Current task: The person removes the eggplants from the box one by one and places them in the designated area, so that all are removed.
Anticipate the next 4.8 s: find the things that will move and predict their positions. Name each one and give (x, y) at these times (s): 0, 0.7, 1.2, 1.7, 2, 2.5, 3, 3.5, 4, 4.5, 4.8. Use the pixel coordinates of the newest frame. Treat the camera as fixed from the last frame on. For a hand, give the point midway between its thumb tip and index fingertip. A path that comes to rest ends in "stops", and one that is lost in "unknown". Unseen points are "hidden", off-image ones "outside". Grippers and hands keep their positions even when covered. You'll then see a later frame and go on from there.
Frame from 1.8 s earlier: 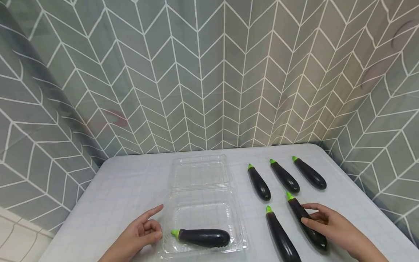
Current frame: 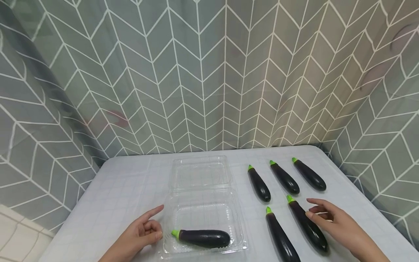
dark purple eggplant with green stem: (202, 238) (202, 238) (202, 238) (202, 238) (202, 238) (202, 238) (202, 238) (201, 238) (201, 236) (202, 223) (209, 212)
right hand: (309, 209) (290, 187) (253, 185) (219, 195) (202, 206) (187, 226) (191, 237) (194, 242) (193, 241) (194, 226) (201, 213)

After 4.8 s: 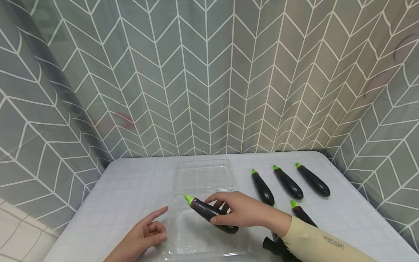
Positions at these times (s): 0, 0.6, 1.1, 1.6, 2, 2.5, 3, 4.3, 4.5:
dark purple eggplant with green stem: (213, 215) (228, 205) (241, 201) (254, 197) (264, 197) (279, 196) (294, 195) (327, 208) (331, 211)
right hand: (206, 215) (222, 203) (235, 198) (251, 194) (260, 192) (277, 190) (293, 191) (328, 202) (330, 203)

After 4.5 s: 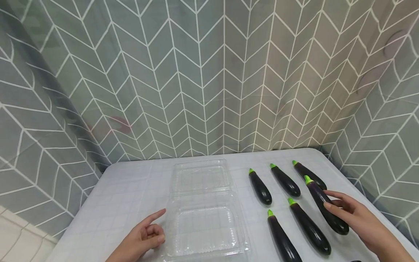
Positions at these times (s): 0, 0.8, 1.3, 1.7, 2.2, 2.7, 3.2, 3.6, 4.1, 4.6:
dark purple eggplant with green stem: (327, 207) (331, 211) (330, 213) (330, 215) (332, 217) stops
right hand: (326, 199) (330, 204) (330, 206) (330, 208) stops

